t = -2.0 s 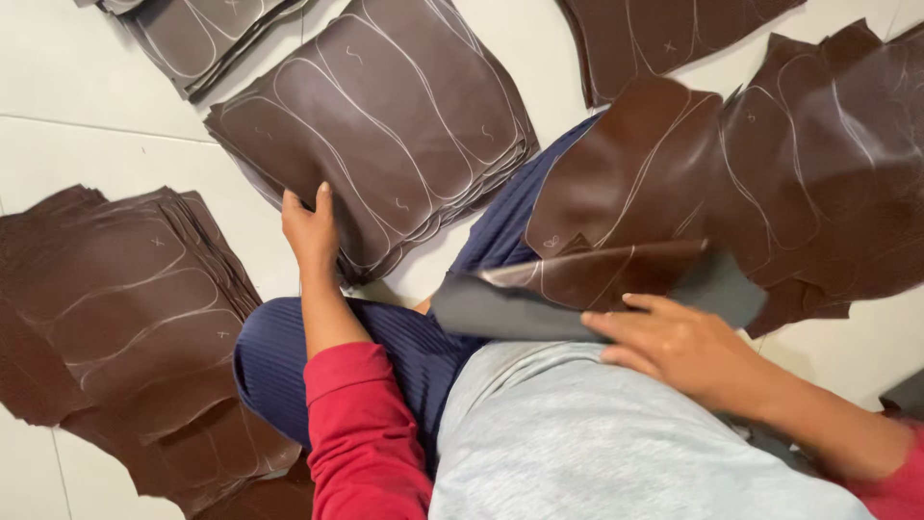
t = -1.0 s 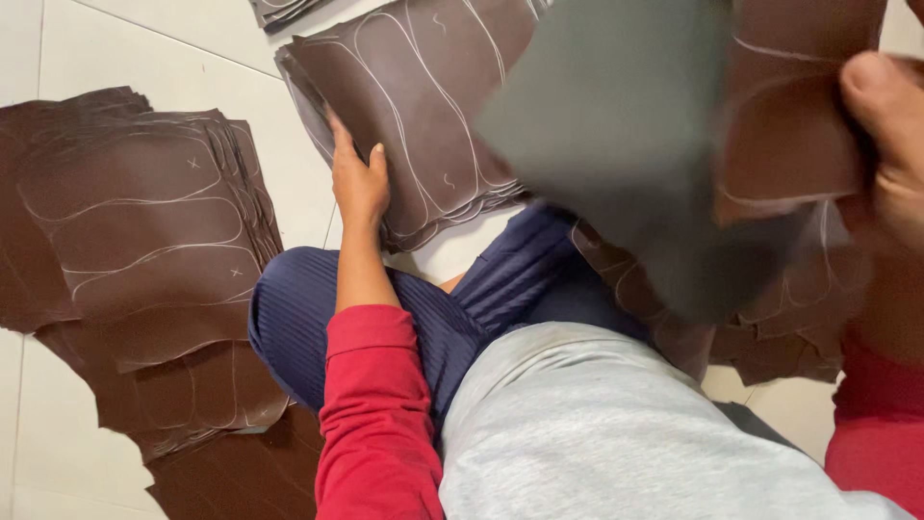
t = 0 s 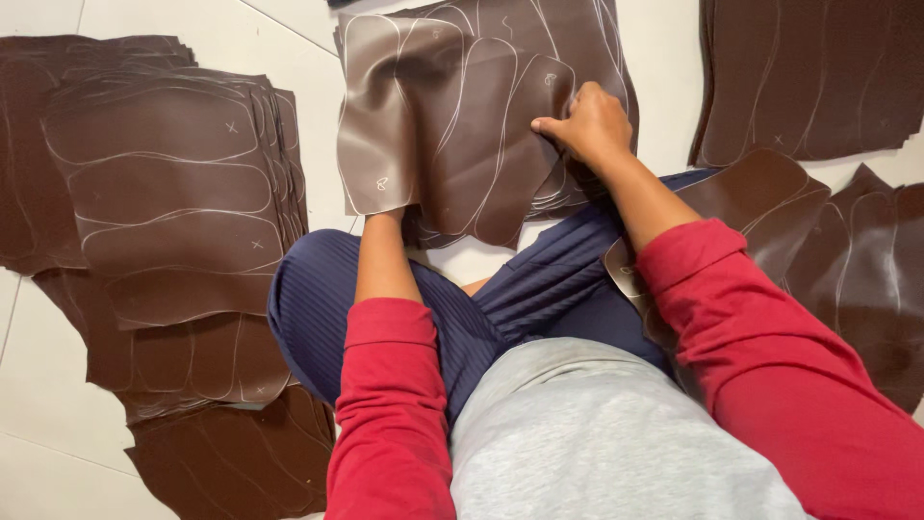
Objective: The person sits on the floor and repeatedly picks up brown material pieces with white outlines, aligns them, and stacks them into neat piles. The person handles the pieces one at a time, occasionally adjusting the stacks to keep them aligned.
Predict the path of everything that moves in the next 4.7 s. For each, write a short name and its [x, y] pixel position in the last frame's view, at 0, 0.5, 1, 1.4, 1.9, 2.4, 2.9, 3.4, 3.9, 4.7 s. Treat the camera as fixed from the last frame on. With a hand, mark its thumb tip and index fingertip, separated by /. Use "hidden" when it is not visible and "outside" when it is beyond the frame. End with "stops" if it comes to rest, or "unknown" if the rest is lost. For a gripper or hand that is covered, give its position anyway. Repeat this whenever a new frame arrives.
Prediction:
brown sheet marked 8 with grey backing: [462, 130] [502, 87] [502, 123] [502, 123] [502, 123] hidden hidden hidden hidden hidden
brown outlined sheet marked 8: [736, 231] [736, 231] [736, 231] [725, 310] [638, 210] [509, 102] [514, 117] stops
brown outlined sheet marked X: [816, 65] [816, 65] [816, 65] [816, 65] [816, 65] [816, 65] [816, 65] [902, 112] [901, 103] [909, 86]
left hand: [403, 118]/[415, 127] [394, 114]/[423, 146] [451, 172]/[416, 131] [432, 158]/[422, 126] [425, 129]/[426, 118] [411, 119]/[419, 131] [431, 149]/[404, 123] [430, 155]/[398, 125] [423, 160]/[385, 108] [431, 155]/[413, 109]
right hand: [538, 131]/[579, 117] [596, 57]/[594, 25] [688, 147]/[702, 113] [754, 258]/[773, 231] [674, 165]/[675, 144] [605, 84]/[607, 92] [693, 82]/[723, 69] [753, 87]/[756, 85] [717, 89]/[744, 71] [783, 78]/[785, 62]

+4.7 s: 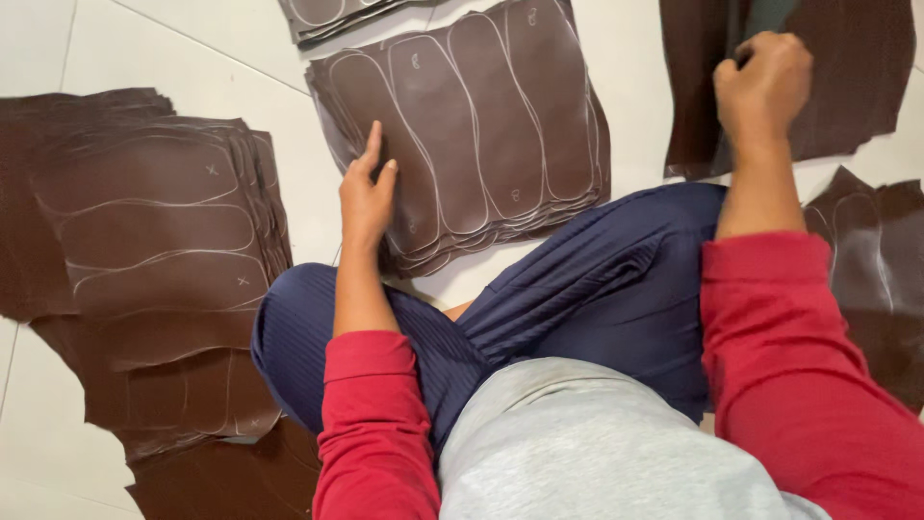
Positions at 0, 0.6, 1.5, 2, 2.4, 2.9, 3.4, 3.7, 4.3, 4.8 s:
brown outlined sheet marked X: [816, 58] [658, 94] [465, 131] [465, 132] [459, 130] [469, 118] [445, 117] [444, 122] [444, 123] [452, 121]
thick stack of brown outlined sheets: [462, 136] [462, 136] [462, 136] [462, 136] [469, 131] [480, 123] [455, 126] stops
left hand: [393, 167]/[372, 123] [389, 146]/[387, 131] [356, 124]/[386, 141] [388, 146]/[370, 128] [407, 142]/[355, 131] [431, 166]/[419, 154] [398, 153]/[404, 174] [389, 156]/[397, 174] [410, 181]/[363, 174] [403, 205]/[355, 182]
right hand: [739, 70]/[740, 54] [776, 41]/[792, 18] [383, 188]/[375, 146] [563, 95]/[592, 61] [556, 107]/[614, 65] [556, 101]/[610, 60] [502, 232]/[480, 282] [575, 142]/[568, 139] [536, 159]/[554, 135] [546, 167]/[557, 141]

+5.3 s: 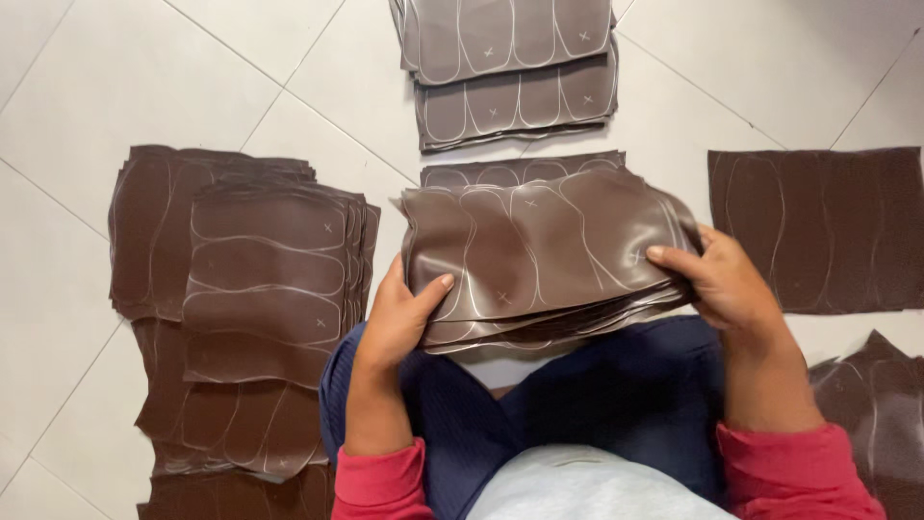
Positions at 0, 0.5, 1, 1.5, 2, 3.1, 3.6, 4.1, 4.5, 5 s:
brown outlined sheet marked X: [546, 248] outside outside outside outside hidden hidden hidden hidden hidden
thick stack of brown outlined sheets: [546, 260] [510, 1] [499, 10] [497, 1] outside hidden hidden hidden hidden hidden
thin stack of brown sheets marked 1: [523, 169] [523, 169] [523, 169] [523, 169] [523, 169] [523, 169] [511, 256] [511, 262] [520, 260] [525, 259]
left hand: [452, 276]/[438, 240] [423, 23]/outside [426, 38]/[372, 21] [421, 21]/[361, 11] [402, 46]/[352, 29] [442, 300]/[430, 287] [465, 276]/[454, 282] [451, 272]/[446, 275] [457, 282]/[431, 277] [451, 291]/[413, 271]
right hand: [654, 249]/[646, 229] outside [580, 9]/outside outside outside [564, 262]/[578, 232] [499, 293]/[503, 272] [511, 297]/[506, 288] [769, 350]/[795, 326] [790, 427]/[815, 439]

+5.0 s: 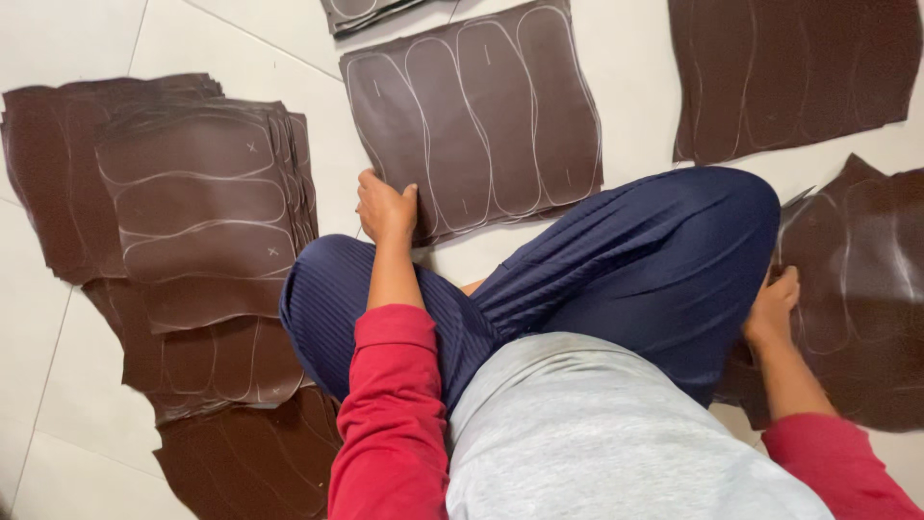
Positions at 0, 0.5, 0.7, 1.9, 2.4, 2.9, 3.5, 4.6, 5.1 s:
thin stack of brown sheets marked 1: [474, 123] [475, 124] [476, 118] [473, 126] [475, 126] [387, 156] [271, 212] [244, 233] [144, 122]
loose bunch of irregular brown sheets: [852, 296] [844, 288] [846, 283] [855, 251] [827, 224] [758, 156] [524, 111] [511, 128] [511, 128]
brown outlined sheet marked 8: hidden hidden hidden hidden hidden hidden [522, 83] [477, 120] [477, 120]
left hand: [413, 188]/[369, 174] [417, 179]/[384, 175] [425, 169]/[386, 165] [420, 172]/[389, 165] [418, 176]/[399, 165] [336, 200]/[312, 190] [259, 266]/[228, 258] [249, 283]/[225, 280] unknown
right hand: [770, 259]/[795, 269] [836, 360]/[851, 398] [826, 368]/[820, 405] [887, 336]/[884, 332] unknown

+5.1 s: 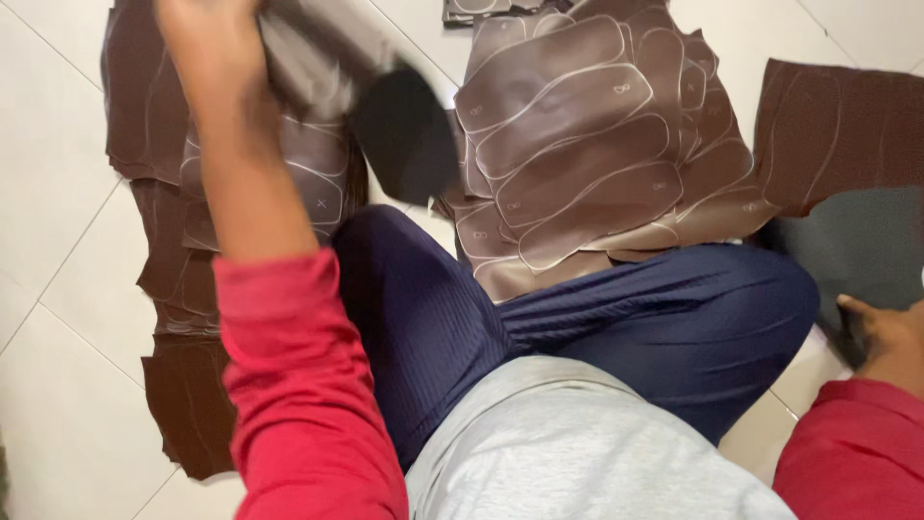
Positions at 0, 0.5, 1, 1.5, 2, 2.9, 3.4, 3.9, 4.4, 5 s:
thin stack of brown sheets marked 1: [265, 50] outside outside [303, 3] stops
brown sheet marked 8 with grey backing: [859, 260] [843, 262] [846, 270] [847, 268] [712, 226] [533, 170] [540, 166] [533, 169] [537, 167] [671, 182]
flat stack of dark brown sheets: [845, 133] [845, 133] [845, 133] [845, 133] [845, 133] [845, 133] [845, 133] [888, 176] [891, 288] [904, 371]
red-handled scissors: hidden hidden hidden hidden [822, 292] [817, 328] [722, 466] stops
right hand: [835, 311]/[883, 315] [817, 329]/[854, 331] [818, 338]/[851, 338] [862, 332]/[898, 322] unknown

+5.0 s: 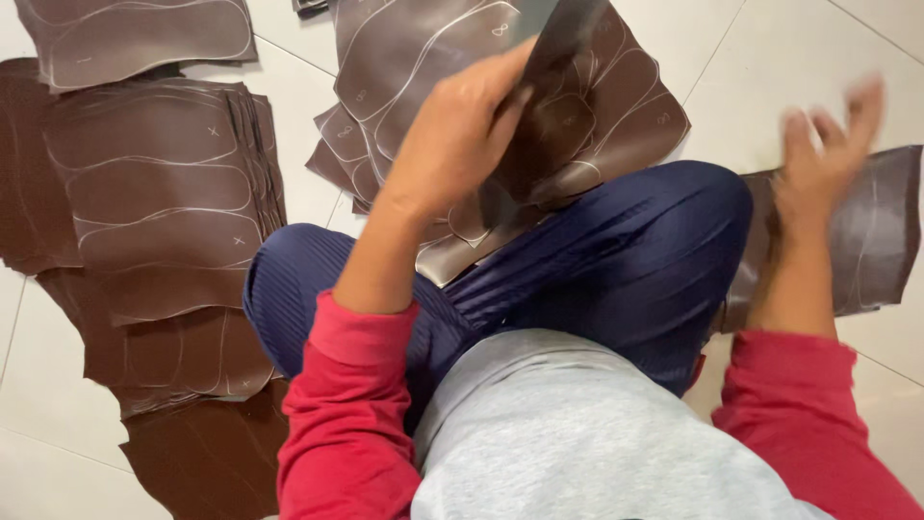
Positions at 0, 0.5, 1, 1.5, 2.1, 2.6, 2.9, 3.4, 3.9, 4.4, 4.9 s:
brown sheet marked 8 with grey backing: [541, 101] [494, 63] [506, 70] [622, 127] [538, 111] [488, 102] [534, 110] [692, 70] [836, 32] [771, 70] [788, 106]
brown outlined sheet marked 8: [426, 65] [426, 65] [426, 65] [426, 65] [378, 84] [432, 91] [499, 93] [702, 54] [830, 29] [773, 71] [780, 99]
left hand: [520, 101]/[535, 40] [410, 13]/outside [412, 165]/[387, 156] [412, 147]/[393, 148] [418, 150]/[399, 153] [441, 140]/[402, 117] [463, 154]/[471, 106] [410, 146]/[355, 126] [391, 150]/[355, 138] [384, 153]/[351, 144] [383, 151]/[349, 143]
right hand: [769, 131]/[887, 92] [561, 59]/[569, 41] [603, 45]/[606, 31] [693, 73]/[670, 59] unknown

